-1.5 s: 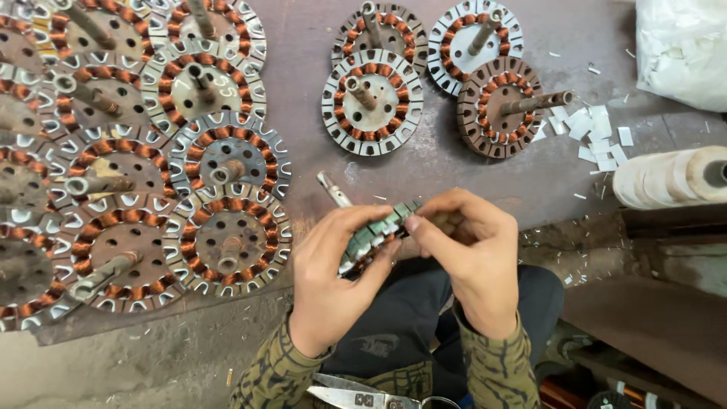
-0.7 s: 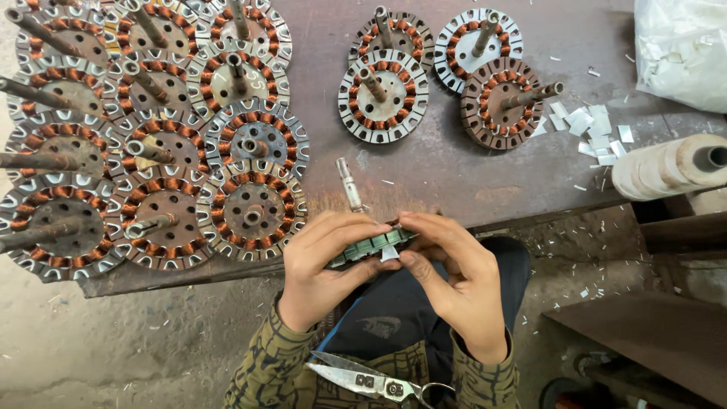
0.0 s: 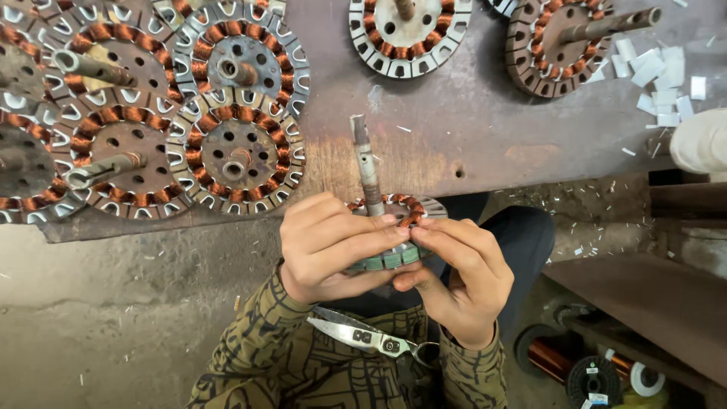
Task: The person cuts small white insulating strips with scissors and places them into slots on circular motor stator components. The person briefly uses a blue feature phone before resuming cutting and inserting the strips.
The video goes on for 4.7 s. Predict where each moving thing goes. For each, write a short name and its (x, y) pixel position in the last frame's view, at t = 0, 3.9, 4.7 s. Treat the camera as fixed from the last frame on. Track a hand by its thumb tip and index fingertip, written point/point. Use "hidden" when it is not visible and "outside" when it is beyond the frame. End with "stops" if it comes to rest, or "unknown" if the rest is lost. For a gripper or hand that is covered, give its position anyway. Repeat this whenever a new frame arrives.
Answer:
green-edged motor stator: (384, 236) (390, 202) (390, 202)
left hand: (401, 263)/(399, 228) (410, 285)/(373, 277) (508, 346)/(511, 320)
right hand: (394, 268)/(425, 231) outside outside

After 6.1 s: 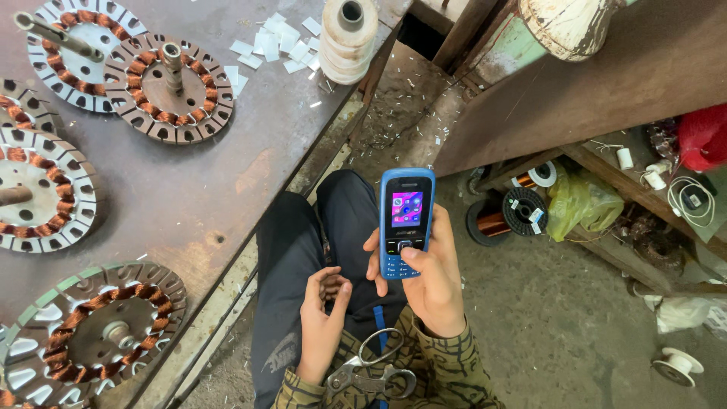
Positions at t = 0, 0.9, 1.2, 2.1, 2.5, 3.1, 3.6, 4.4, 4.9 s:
large metal scissors: (350, 377) (350, 377) (350, 377) (350, 377) (350, 377) (359, 362) (332, 388) (408, 243) (334, 271)
small white insulating strip: hidden hidden hidden hidden hidden hidden hidden (289, 178) (282, 249)
left hand: (347, 286)/(337, 268) (346, 286)/(337, 269) (348, 289)/(338, 273) (375, 332)/(370, 320) unknown

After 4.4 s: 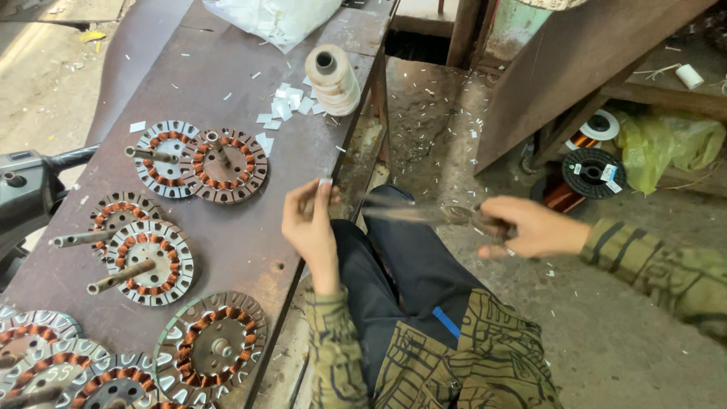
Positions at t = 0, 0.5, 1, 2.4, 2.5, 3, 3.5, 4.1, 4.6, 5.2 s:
green-edged motor stator: (212, 345) (212, 345) (212, 345) (212, 345) (212, 345) (212, 345) (212, 345) (212, 345) (220, 349) (258, 354)
large metal scissors: (452, 214) (392, 261) (398, 266) (410, 269) (407, 277) (390, 294) (383, 297) stops
small white insulating strip: (325, 182) (339, 249) (351, 250) (345, 266) (353, 269) (374, 270) (286, 386) (266, 402) (211, 320) (238, 335)
left hand: (328, 192)/(320, 188) (341, 251)/(334, 242) (349, 253)/(341, 245) (345, 268)/(338, 262) (352, 272)/(346, 265) (373, 280)/(368, 270) (289, 395)/(281, 408) outside (217, 333)/(190, 313) (266, 362)/(244, 346)
right hand: (479, 257)/(482, 228) (410, 305)/(430, 287) (434, 298)/(441, 286) (448, 301)/(444, 284) (449, 303)/(443, 285) (401, 290)/(384, 274) (292, 384)/(287, 385) (275, 406)/(263, 388) (217, 326)/(218, 312) (271, 350)/(269, 339)

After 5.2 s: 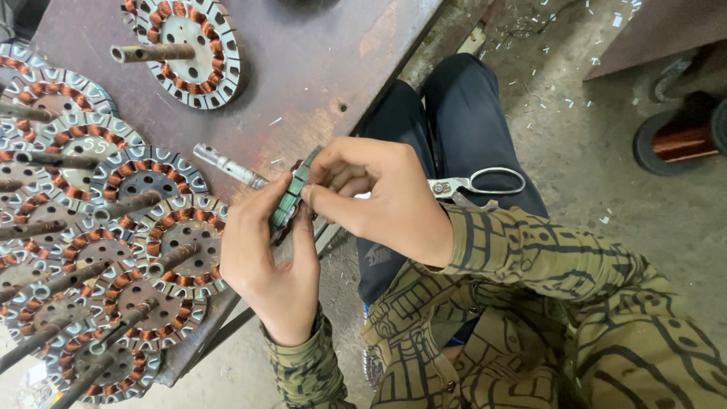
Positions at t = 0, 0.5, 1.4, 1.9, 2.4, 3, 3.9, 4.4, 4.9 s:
green-edged motor stator: (294, 193) (284, 193) (295, 198) (299, 207) (299, 203) (266, 173) (248, 183) stops
large metal scissors: (445, 187) (445, 187) (445, 187) (445, 187) (445, 187) (445, 187) (449, 187) (451, 194) (471, 187)
small white insulating strip: (276, 164) (301, 189) (304, 189) (308, 193) (306, 189) hidden hidden hidden hidden
left hand: (302, 204)/(281, 178) (300, 201)/(269, 172) (297, 210)/(281, 183) (308, 213)/(287, 189) (304, 211)/(285, 187) (277, 179)/(240, 153) (224, 222)/(180, 249) outside unknown
right hand: (310, 194)/(310, 180) (316, 199)/(302, 158) (322, 197)/(308, 171) (329, 211)/(314, 183) (326, 206)/(311, 179) (352, 168)/(340, 147) (473, 210)/(461, 185) (492, 232)/(481, 197) (512, 228)/(510, 194)

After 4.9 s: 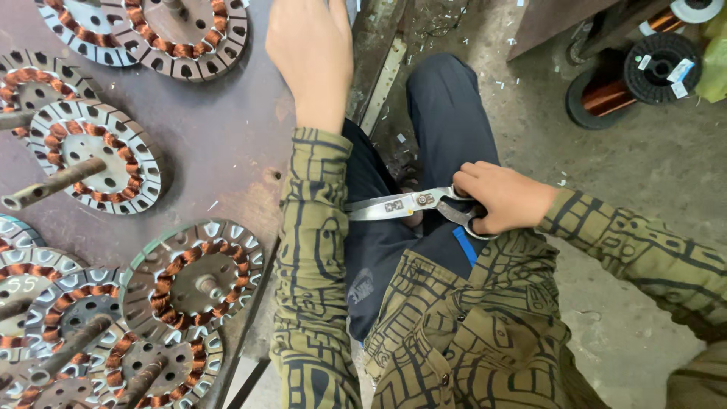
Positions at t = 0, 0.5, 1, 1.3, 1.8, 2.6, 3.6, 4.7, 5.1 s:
large metal scissors: (425, 200) (446, 175) (426, 158) (408, 174) (416, 170) (415, 169) (418, 168) stops
small white insulating strip: hidden (333, 34) (375, 134) (354, 150) (375, 144) (367, 149) (366, 154) (361, 162) (363, 176)
right hand: (475, 226)/(464, 195) (488, 202)/(496, 190) (444, 192)/(456, 194) (420, 222)/(446, 200) (428, 218)/(458, 198) (451, 216)/(462, 199) (445, 216)/(455, 194) (453, 218)/(457, 200) (454, 218)/(457, 196)

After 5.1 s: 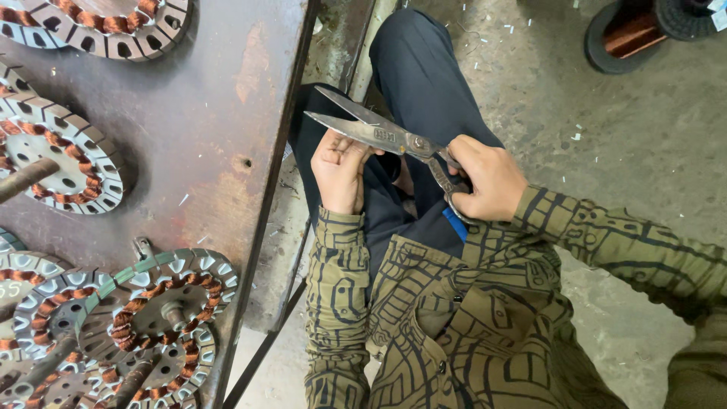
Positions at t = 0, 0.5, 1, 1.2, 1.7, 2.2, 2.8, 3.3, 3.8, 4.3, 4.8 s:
green-edged motor stator: (160, 306) (160, 306) (160, 306) (160, 306) (160, 306) (160, 306) (153, 287) (184, 270) (210, 276) (209, 287) (247, 288)
large metal scissors: (417, 144) (410, 141) (382, 199) (373, 197) (340, 214) stops
small white insulating strip: (355, 152) (359, 172) (363, 192) (358, 187) (356, 217) (280, 344) (176, 289) (164, 299) (207, 295) (209, 306) (248, 287)
left hand: (363, 135)/(362, 121) (350, 133)/(346, 122) (364, 205)/(346, 194) (359, 193)/(349, 185) (355, 224)/(347, 222) (279, 346)/(261, 362) (139, 288)/(85, 287) (191, 286)/(134, 293) (222, 290)/(179, 294) (237, 285)/(183, 285) (258, 286)/(219, 294)
right hand: (456, 191)/(459, 168) (452, 185)/(453, 167) (436, 209)/(420, 184) (414, 203)/(400, 178) (363, 217)/(352, 217) (288, 358)/(260, 354) (183, 294)/(180, 280) (182, 299)/(176, 286) (218, 306)/(200, 285) (239, 317)/(172, 274) (275, 313)/(225, 281)

